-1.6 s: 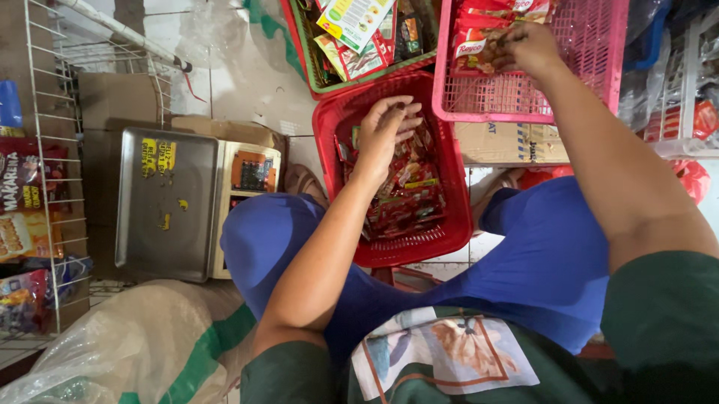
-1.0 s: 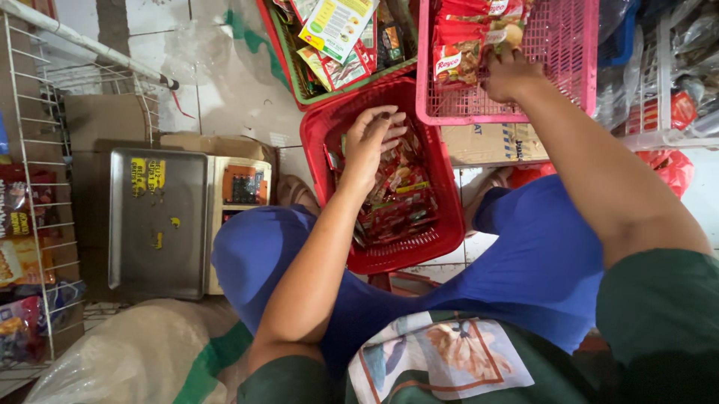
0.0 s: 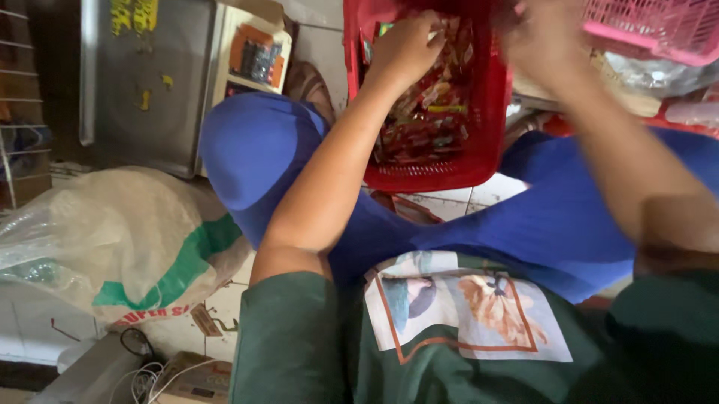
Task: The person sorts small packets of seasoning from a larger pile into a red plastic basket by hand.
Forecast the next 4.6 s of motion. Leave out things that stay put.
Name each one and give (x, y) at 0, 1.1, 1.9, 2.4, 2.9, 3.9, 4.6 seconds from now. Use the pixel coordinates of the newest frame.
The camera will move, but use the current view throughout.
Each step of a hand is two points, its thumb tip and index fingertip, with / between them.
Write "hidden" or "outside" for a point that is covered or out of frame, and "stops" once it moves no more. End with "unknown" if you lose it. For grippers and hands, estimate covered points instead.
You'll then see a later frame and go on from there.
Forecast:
bunch of red Royco seasoning sachets: hidden hidden hidden (453, 75) (537, 10) outside outside
left hand: (436, 40)/(433, 24) (397, 73)/(391, 58) (405, 84)/(390, 54) (464, 2)/outside (517, 56)/outside (479, 18)/outside (481, 6)/outside
right hand: (518, 25)/(519, 16) (417, 160)/(413, 122) (413, 152)/(410, 138) (463, 72)/(458, 39) outside outside outside

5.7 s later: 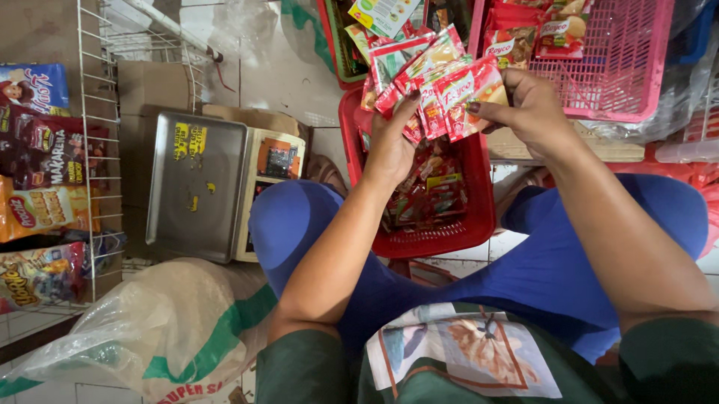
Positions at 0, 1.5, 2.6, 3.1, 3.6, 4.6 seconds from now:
bunch of red Royco seasoning sachets: (413, 79) (415, 82) (467, 91) (469, 93) (470, 85) (435, 64)
red and yellow Royco sachets: (472, 98) (575, 24) (564, 47) outside outside (575, 11)
left hand: (414, 100)/(410, 80) (414, 98)/(410, 78) (465, 102)/(467, 93) (466, 103)/(469, 93) (460, 94)/(463, 78) (434, 88)/(434, 76)
right hand: (476, 108)/(476, 92) (575, 18)/(586, 4) (563, 45)/(584, 23) (579, 1)/outside (575, 8)/outside (498, 64)/(498, 49)

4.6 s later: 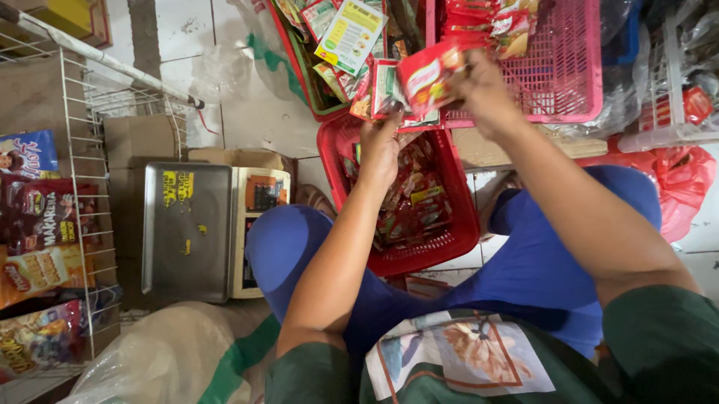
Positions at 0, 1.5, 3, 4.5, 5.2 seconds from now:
bunch of red Royco seasoning sachets: (395, 90) (404, 101) (389, 97) (426, 81) (432, 103)
left hand: (398, 111)/(397, 101) (398, 116)/(399, 108) (379, 107)/(372, 95) (381, 108)/(379, 97) (394, 107)/(409, 108)
right hand: (452, 84)/(450, 71) (459, 55)/(468, 49) (459, 89)/(438, 94) (457, 77)/(457, 54) (449, 102)/(453, 89)

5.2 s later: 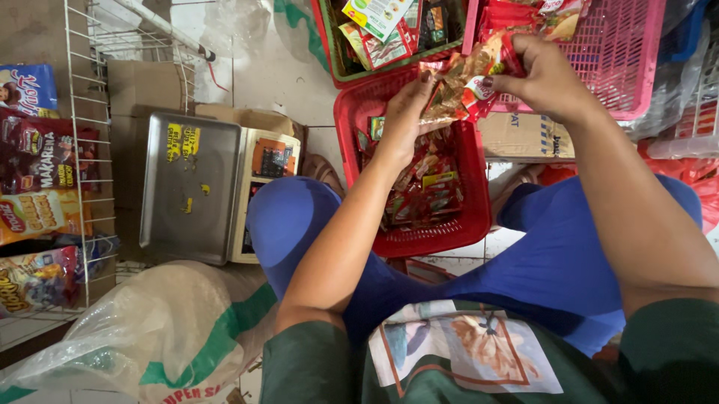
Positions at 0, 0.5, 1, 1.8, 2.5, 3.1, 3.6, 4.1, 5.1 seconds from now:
bunch of red Royco seasoning sachets: (466, 83) (461, 106) (449, 86) (438, 107) (509, 52) (502, 71) (495, 90) stops
left hand: (427, 82)/(440, 85) (449, 106)/(436, 77) (437, 90)/(430, 74) (401, 71)/(409, 68) (421, 86)/(420, 73) (415, 97)/(414, 83) (413, 145)/(403, 129) (409, 158)/(395, 142) (416, 151)/(397, 137)
right hand: (487, 83)/(493, 70) (472, 112)/(465, 81) (448, 108)/(451, 70) (439, 117)/(439, 97) (501, 67)/(504, 42) unknown

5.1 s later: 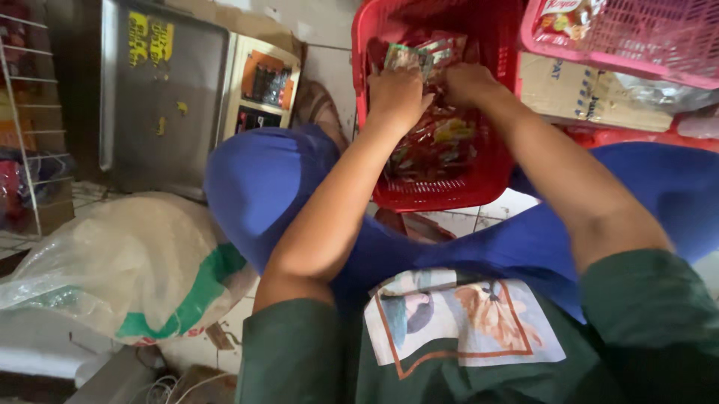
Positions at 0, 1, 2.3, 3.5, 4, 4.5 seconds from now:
handful of red Royco seasoning sachets: hidden (514, 15) (492, 0) outside (481, 2) outside
left hand: (432, 94)/(413, 74) (476, 19)/(494, 8) (452, 9)/outside (468, 30)/(463, 3) (466, 33)/(460, 5) (447, 29)/(444, 9)
right hand: (443, 102)/(442, 91) (537, 22)/outside (535, 28)/outside (522, 11)/outside (509, 41)/outside (505, 60)/(504, 45)

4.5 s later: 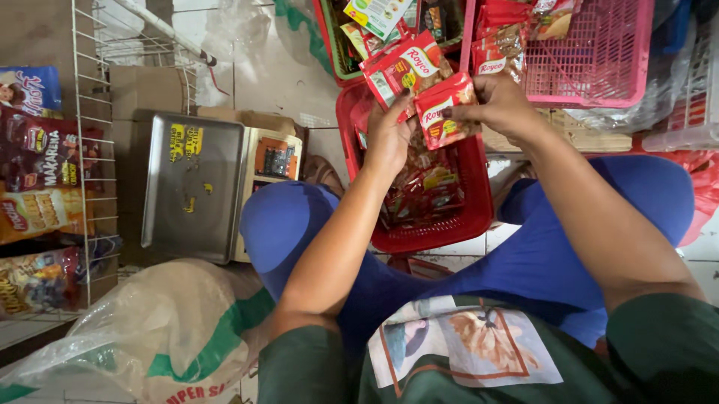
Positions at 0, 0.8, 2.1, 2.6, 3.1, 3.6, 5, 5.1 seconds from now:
handful of red Royco seasoning sachets: (404, 70) (403, 66) (394, 67) (379, 61) (382, 61) (423, 82) (409, 68) (406, 69)
small stack of red Royco sachets: (447, 111) (448, 81) (464, 85) (476, 82) (472, 80) (487, 64) (466, 85) (462, 92)
left hand: (404, 97)/(401, 83) (408, 97)/(405, 79) (387, 79)/(391, 69) (374, 83)/(366, 70) (390, 84)/(387, 73) (416, 95)/(414, 75) (408, 86)/(407, 78) (409, 88)/(406, 78)
right hand: (453, 113)/(452, 102) (452, 86)/(447, 74) (476, 100)/(452, 95) (478, 84)/(481, 77) (476, 81)/(476, 70) (493, 65)/(492, 53) (469, 87)/(466, 79) (471, 88)/(469, 71)

